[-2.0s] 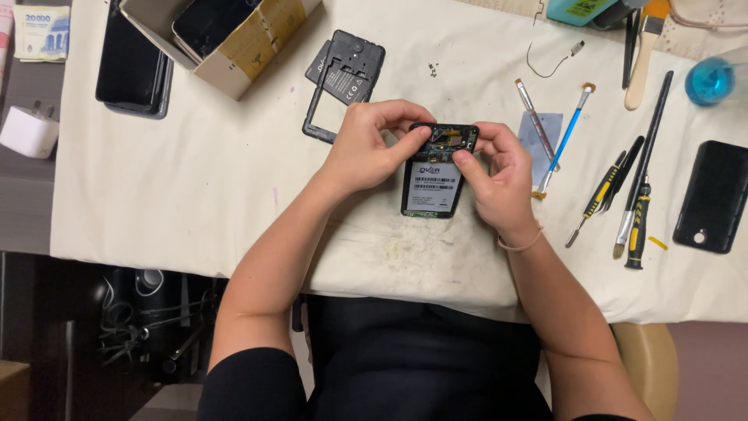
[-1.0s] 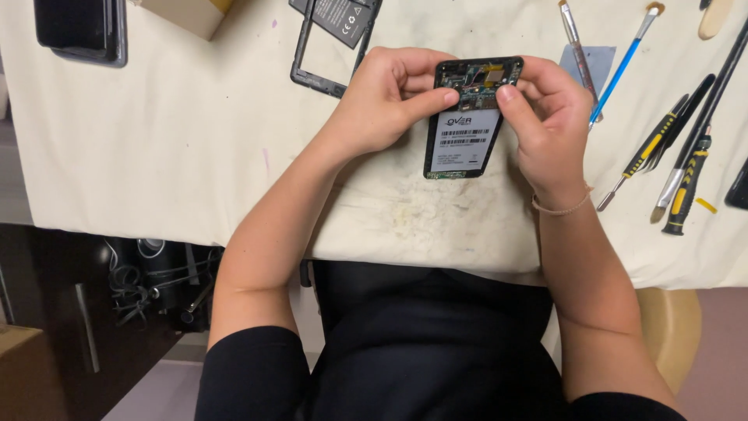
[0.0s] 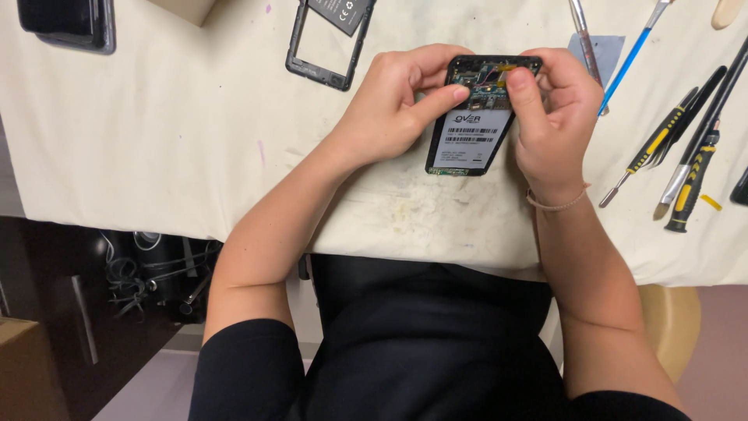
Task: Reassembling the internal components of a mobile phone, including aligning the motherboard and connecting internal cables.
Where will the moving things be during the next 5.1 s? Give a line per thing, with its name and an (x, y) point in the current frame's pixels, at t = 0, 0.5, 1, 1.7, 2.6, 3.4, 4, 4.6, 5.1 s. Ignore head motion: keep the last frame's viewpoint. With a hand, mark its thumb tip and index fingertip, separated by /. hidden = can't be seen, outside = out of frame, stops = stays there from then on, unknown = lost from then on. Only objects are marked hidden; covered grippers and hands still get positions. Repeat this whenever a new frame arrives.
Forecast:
opened black phone with white label: (478, 116) (474, 114) (468, 125) (467, 123) (465, 119) (467, 98) (463, 117) stops
small green circuit board: (450, 172) (442, 170) (439, 189) (441, 199) (440, 195) (442, 207) stops
left hand: (468, 89)/(485, 67) (470, 86)/(482, 61) (455, 76)/(463, 77) (458, 76)/(480, 61) (463, 84)/(470, 80) (460, 80)/(470, 51) (454, 82)/(467, 66) (448, 63)/(458, 53) (444, 63)/(458, 56)
right hand: (516, 68)/(513, 70) (515, 71)/(512, 68) (505, 81)/(504, 73) (512, 71)/(503, 67) (495, 75)/(496, 79) (497, 74)/(492, 65) (497, 73)/(491, 93) (484, 81)/(482, 99) (485, 86)/(481, 101)

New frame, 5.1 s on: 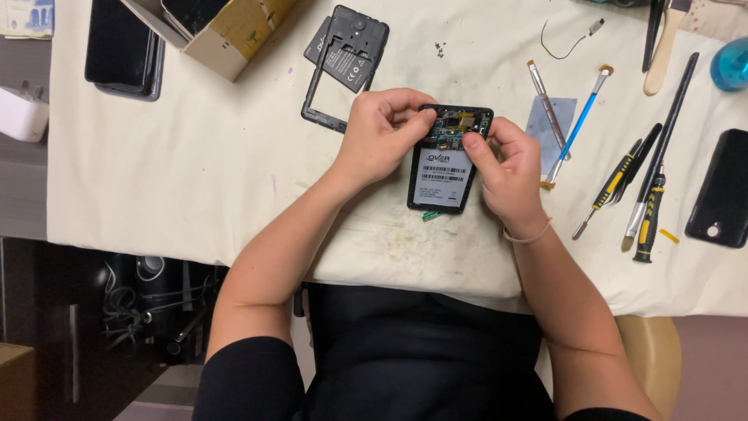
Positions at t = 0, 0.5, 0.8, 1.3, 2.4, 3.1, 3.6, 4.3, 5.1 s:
opened black phone with white label: (448, 159) (450, 161) (449, 161) (448, 164) (455, 155) (452, 151) (432, 157) (431, 190) (441, 167)
left hand: (432, 114)/(444, 109) (437, 107)/(448, 102) (441, 109)/(447, 104) (439, 108)/(444, 109) (450, 130)/(456, 122) (451, 130)/(458, 113) (443, 128)/(451, 122) (446, 165)/(458, 161) (447, 121)/(462, 125)
right hand: (466, 132)/(463, 144) (472, 126)/(467, 138) (470, 126)/(464, 136) (471, 127)/(464, 137) (479, 123)/(471, 123) (480, 122)/(473, 122) (486, 122)/(507, 101) (465, 135)/(468, 135) (501, 112)/(483, 105)

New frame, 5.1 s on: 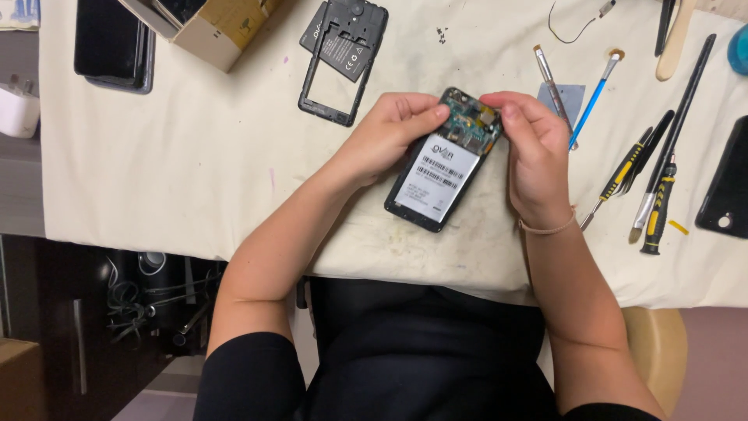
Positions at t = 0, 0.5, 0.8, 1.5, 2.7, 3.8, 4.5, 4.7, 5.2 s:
opened black phone with white label: (443, 160) (451, 115) (455, 128) (461, 146) (460, 150) (457, 155) (472, 155) (472, 152) (436, 80)
left hand: (449, 113)/(465, 117) (426, 79)/(445, 89) (433, 87)/(452, 100) (447, 103)/(466, 111) (458, 119)/(472, 129) (462, 124)/(451, 146) (463, 129)/(482, 117) (460, 125)/(480, 110) (398, 56)/(406, 58)
right hand: (506, 103)/(487, 95) (484, 117)/(484, 98) (500, 103)/(509, 75) (495, 110)/(506, 81) (475, 137)/(455, 105) (464, 141)/(459, 105) (473, 144)/(464, 99) (483, 144)/(475, 96) (519, 136)/(515, 121)

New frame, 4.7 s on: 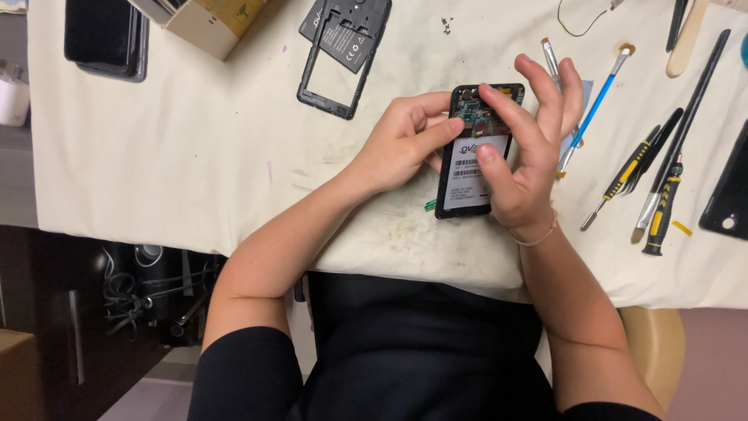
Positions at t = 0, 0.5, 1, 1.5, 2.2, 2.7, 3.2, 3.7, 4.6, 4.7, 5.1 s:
opened black phone with white label: (476, 151) (440, 74) (430, 75) (429, 72) (432, 82) (438, 98) stops
small green circuit board: (430, 205) (430, 205) (439, 206) (453, 130) (444, 136) (437, 151) (435, 153) (429, 157) stops
left hand: (463, 122)/(484, 107) (401, 49)/(409, 51) (388, 40)/(395, 49) (385, 37)/(399, 35) (388, 43)/(405, 45) (403, 55)/(418, 60) (402, 56)/(413, 69) (399, 55)/(405, 76) stops
right hand: (488, 144)/(480, 93) (524, 135)/(520, 119) (457, 197)/(461, 198) (479, 115)/(487, 99) (471, 130)/(470, 121) (463, 135)/(461, 135) (460, 146)/(459, 141) (452, 152)/(451, 146) (444, 148)/(441, 154) (442, 148)/(439, 152) (443, 150)/(443, 145)

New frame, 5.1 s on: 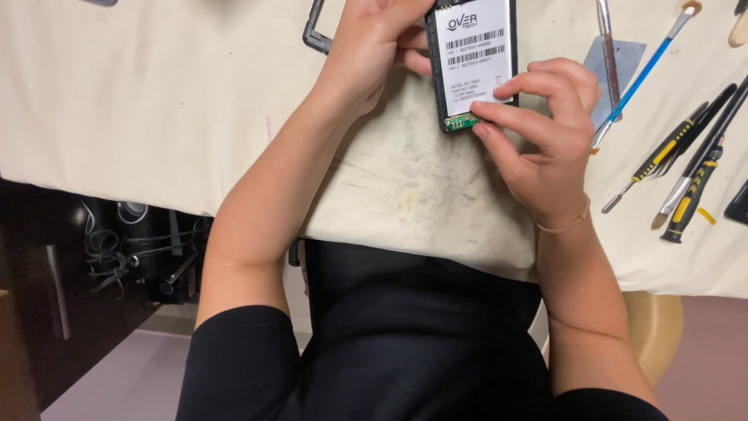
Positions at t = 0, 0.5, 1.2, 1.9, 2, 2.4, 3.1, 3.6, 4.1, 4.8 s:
opened black phone with white label: (472, 46) (492, 34) (497, 34) (500, 29) (501, 27) (496, 23) (505, 30) (501, 65) (485, 107) (487, 107)
small green circuit board: (464, 120) (503, 99) (511, 101) (518, 94) (519, 93) (515, 92) (523, 93) (506, 136) (488, 168) (488, 168)
small brush with clear pinkish handle: (610, 57) (610, 57) (610, 57) (610, 57) (610, 57) (610, 57) (610, 57) (610, 57) (610, 49) (631, 47)
left hand: outside/(435, 16) outside/(434, 11) outside outside outside outside (446, 5)/(434, 25) (468, 24)/(485, 10) (455, 82)/(454, 42) (457, 79)/(439, 74)
right hand: (476, 113)/(477, 107) (502, 110)/(511, 54) (519, 92)/(516, 61) (507, 104)/(509, 118) (507, 104)/(502, 111) (535, 94)/(509, 92) (541, 85)/(523, 95) (676, 58)/(681, 39) (607, 78)/(621, 58) (619, 42)/(620, 30)

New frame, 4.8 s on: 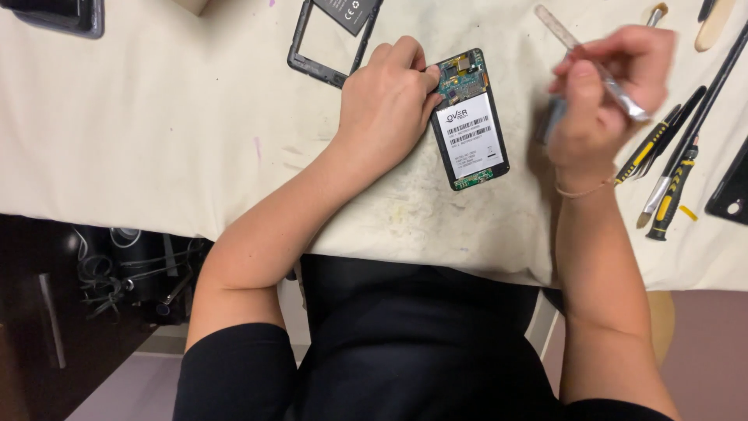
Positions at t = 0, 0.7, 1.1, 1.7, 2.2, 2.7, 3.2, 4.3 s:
opened black phone with white label: (469, 120) (464, 120) (465, 120) (464, 119) (465, 119) (465, 121) (485, 105) (480, 105)
small green circuit board: (475, 179) (475, 179) (475, 179) (475, 179) (475, 179) (475, 179) (509, 160) hidden
small brush with clear pinkish handle: (596, 67) (480, 76) (523, 72) (485, 82) (584, 56) (639, 69) (619, 68) (499, 102)
left hand: (438, 95)/(421, 91) (441, 96)/(418, 85) (441, 99)/(417, 69) (434, 103)/(405, 71) (437, 133)/(460, 57) (437, 138)/(463, 64) (460, 130)/(471, 53) (448, 122)/(460, 82)
right hand: (587, 60)/(588, 48) (478, 84)/(464, 73) (525, 81)/(521, 30) (492, 91)/(490, 78) (594, 53)/(622, 11) (606, 57)/(584, 47) (584, 55)/(565, 31) (476, 96)/(474, 88)

